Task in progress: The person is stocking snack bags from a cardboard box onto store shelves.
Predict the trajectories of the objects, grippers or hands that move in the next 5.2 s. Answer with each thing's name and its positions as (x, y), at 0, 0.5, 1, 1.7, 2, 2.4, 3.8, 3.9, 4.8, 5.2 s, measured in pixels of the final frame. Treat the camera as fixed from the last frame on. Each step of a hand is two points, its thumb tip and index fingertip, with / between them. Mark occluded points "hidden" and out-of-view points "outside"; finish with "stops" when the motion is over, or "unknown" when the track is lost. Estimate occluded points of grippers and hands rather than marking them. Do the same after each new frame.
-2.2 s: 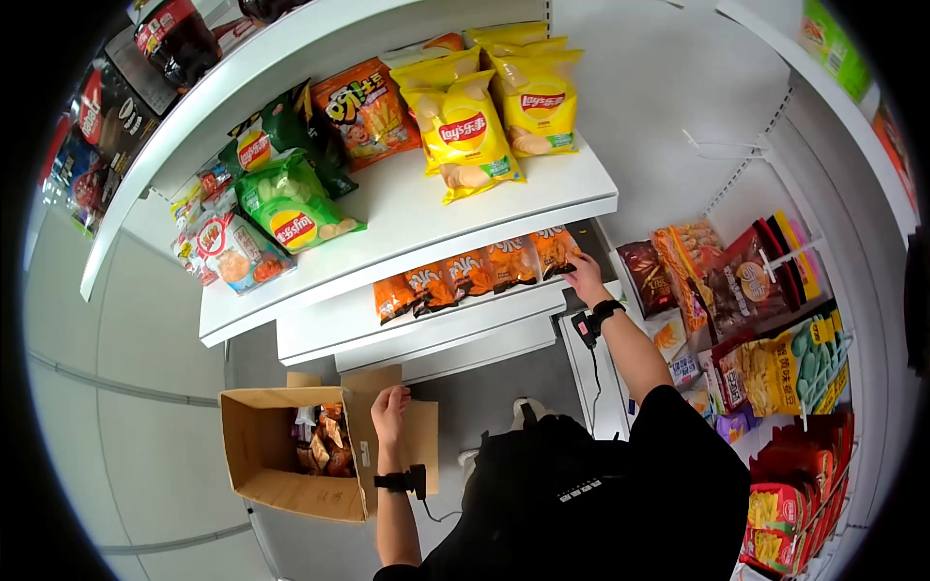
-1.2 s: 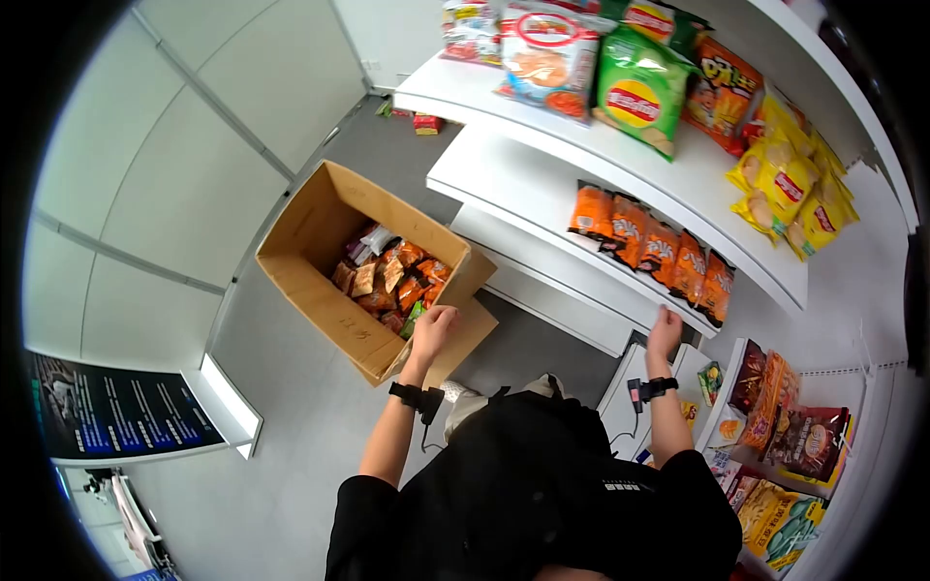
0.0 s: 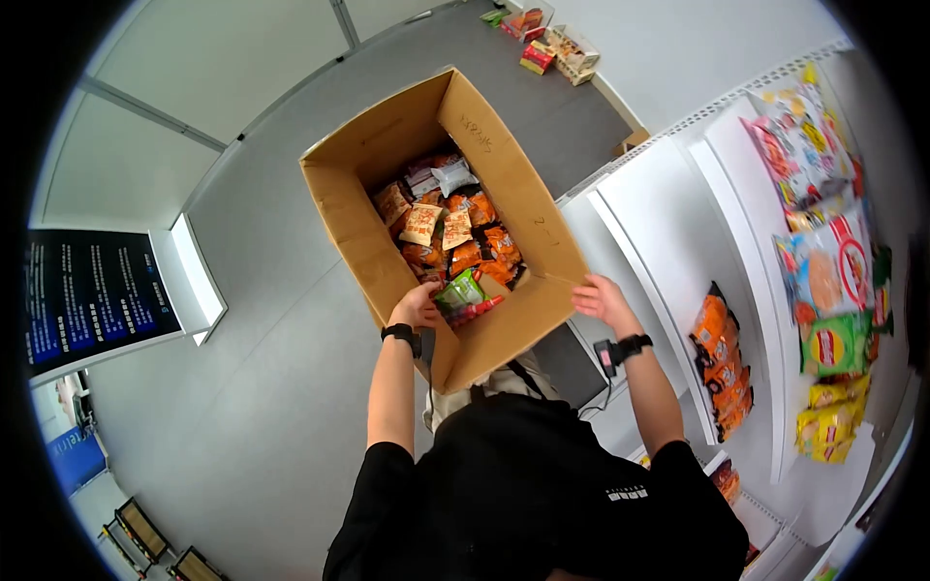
orange snack bag: (423, 256) (423, 256) (439, 249) (511, 290) (563, 358) (660, 380) (718, 339) (720, 341) (728, 335) (728, 335)
left hand: (439, 282)/(431, 297) (414, 244)/(409, 248) (425, 240)/(430, 238) (469, 281)/(480, 278) (533, 347)/(544, 345) (613, 381)/(616, 382) (626, 366)/(626, 367) (616, 366)/(617, 367) (456, 327)/(464, 328) (446, 267)/(448, 272)
right hand: (589, 276)/(585, 280) (573, 261)/(575, 274) (567, 255)/(572, 270) (560, 329)/(573, 302) (592, 409)/(590, 387) (663, 434)/(663, 422) (722, 367)/(717, 361) (723, 371)/(718, 365) (593, 332)/(594, 319) (583, 261)/(593, 264)

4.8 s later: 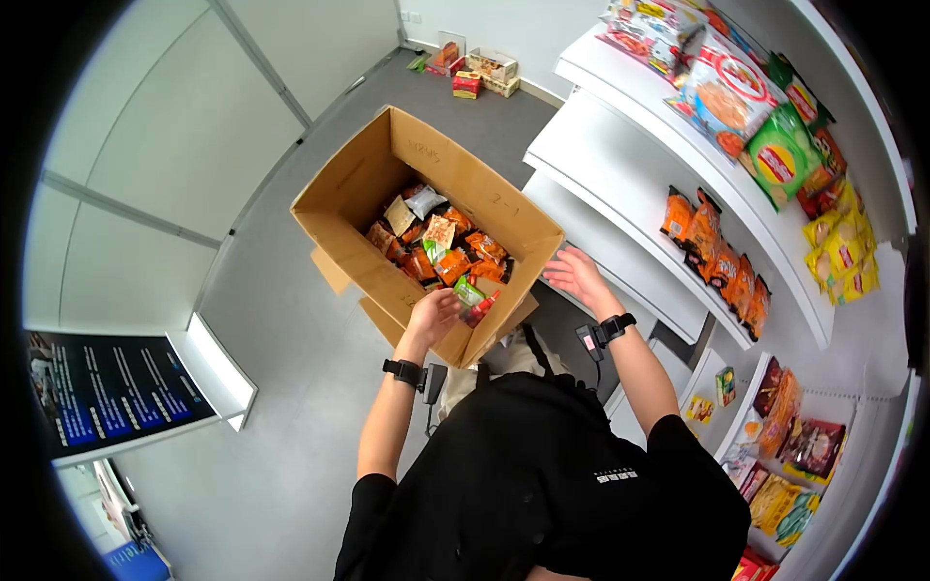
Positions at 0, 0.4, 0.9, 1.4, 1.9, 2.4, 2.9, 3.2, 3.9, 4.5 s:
orange snack bag: hidden hidden hidden (413, 253) (415, 255) (421, 228) (470, 243) (494, 270) (728, 275) (724, 266)
left hand: (447, 290)/(455, 292) (430, 259)/(434, 263) (414, 242)/(408, 245) (408, 248)/(412, 245) (396, 246)/(402, 246) (423, 236)/(426, 234) (423, 256)/(421, 267) (429, 263)/(437, 270) (655, 261)/(659, 268) (649, 263)/(652, 269)
right hand: (563, 253)/(565, 250) (537, 208)/(552, 214) (530, 220)/(538, 221) (527, 221)/(540, 223) (525, 218)/(538, 218) (528, 211)/(533, 215) (501, 249)/(507, 209) (528, 283)/(520, 263) (737, 303)/(720, 293) (743, 266)/(724, 269)

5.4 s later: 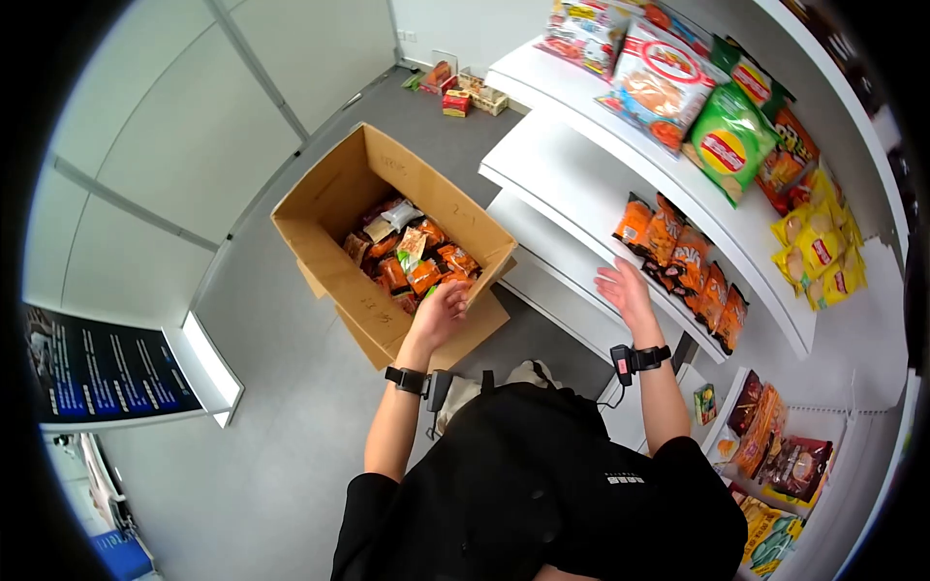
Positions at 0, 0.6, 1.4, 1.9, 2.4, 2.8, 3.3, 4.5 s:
orange snack bag: (391, 273) (391, 273) (391, 273) (390, 270) (412, 236) (418, 230) (514, 283) (709, 290)
left hand: (451, 282)/(464, 286) (390, 290)/(398, 293) (386, 268)/(378, 270) (388, 267)/(383, 270) (387, 225)/(389, 230) (379, 227)/(385, 220) (467, 269)/(477, 259) unknown
right hand: (619, 260)/(614, 258) (494, 220)/(496, 229) (452, 208)/(481, 210) (450, 207)/(477, 210) (452, 204)/(483, 209) (453, 216)/(452, 228) (553, 316)/(547, 305) (721, 305)/(715, 305)

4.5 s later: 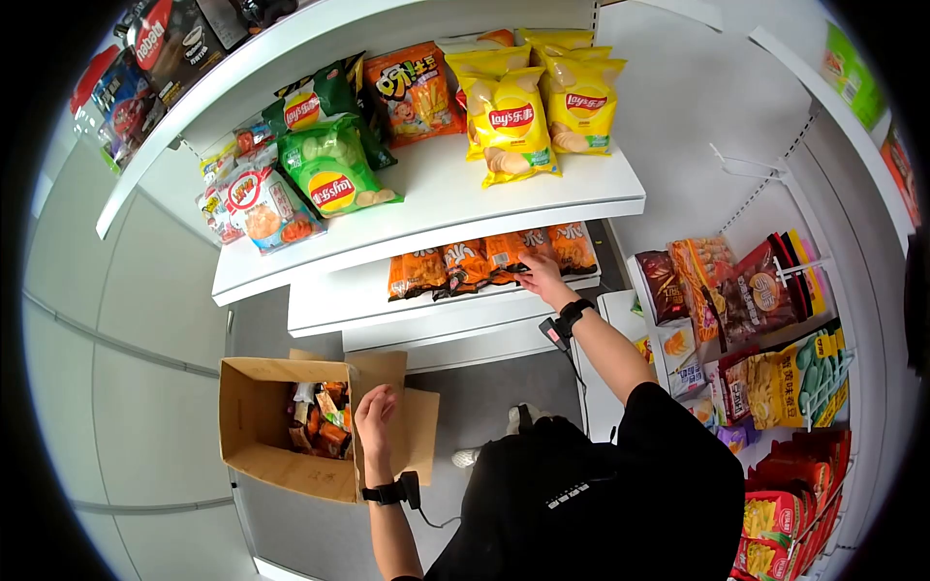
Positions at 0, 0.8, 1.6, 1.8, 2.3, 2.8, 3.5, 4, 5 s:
orange snack bag: (351, 419) (351, 419) (351, 419) (351, 419) (351, 419) (357, 417) (329, 407) (287, 424) (414, 383)
right hand: (521, 255)/(523, 257) (425, 322)/(430, 322) (315, 376)/(331, 366) (315, 370)/(334, 360) (328, 377)/(334, 362) (322, 378)/(332, 362) (315, 376)/(328, 366) (297, 416)/(306, 412) (448, 397)/(443, 389)

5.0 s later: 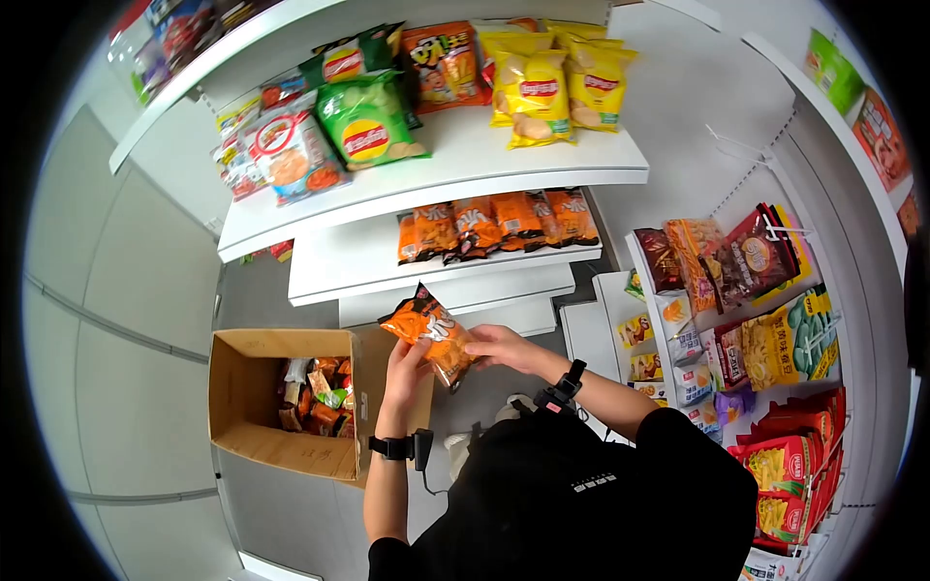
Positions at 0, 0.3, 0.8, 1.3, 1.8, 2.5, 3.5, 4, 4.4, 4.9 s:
orange snack bag: (432, 336) (524, 248) (560, 215) stops
orange snack bag: (324, 415) (324, 415) (324, 415) (324, 415) (324, 415) (324, 415) (324, 415) (324, 415) (325, 412) (293, 384)
left hand: (424, 340)/(428, 330) (459, 329)/(451, 317) (450, 338)/(443, 328) (452, 339)/(447, 331) (427, 352)/(425, 343) (301, 439)/(309, 432) (308, 410)/(317, 418) (342, 413)/(334, 424) (335, 413)/(334, 420) (297, 387)/(301, 392)
right hand: (469, 345)/(461, 341) (558, 266)/(550, 264) (569, 212)/(567, 217) (568, 217)/(572, 219) (576, 245)/(578, 254) (349, 338)/(356, 337) (299, 342)/(321, 338) (304, 340)/(323, 335) stops

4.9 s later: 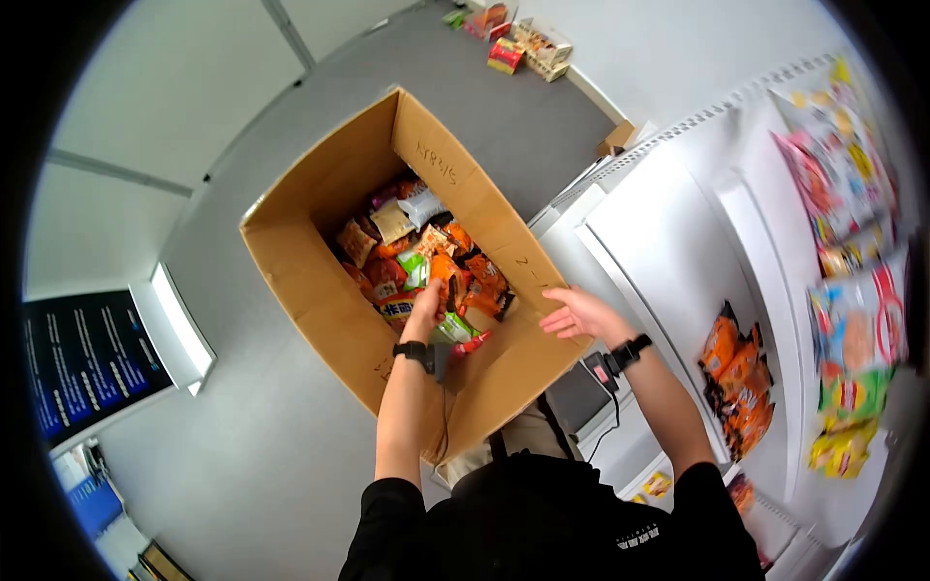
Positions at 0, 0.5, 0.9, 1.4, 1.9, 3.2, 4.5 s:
orange snack bag: (443, 276) (487, 439) (561, 504) (678, 493) (758, 419) (758, 418) hidden
left hand: (440, 279)/(441, 293) (450, 429)/(481, 429) (508, 490)/(524, 466) (665, 497)/(667, 482) (720, 488)/(716, 451) (616, 461)/(608, 431) (386, 324)/(380, 325)
right hand: (546, 292)/(562, 290) (553, 417)/(533, 396) (606, 504)/(597, 476) (669, 518)/(658, 505) (759, 424)/(753, 418) (722, 443)/(715, 430) (539, 283)/(559, 268)

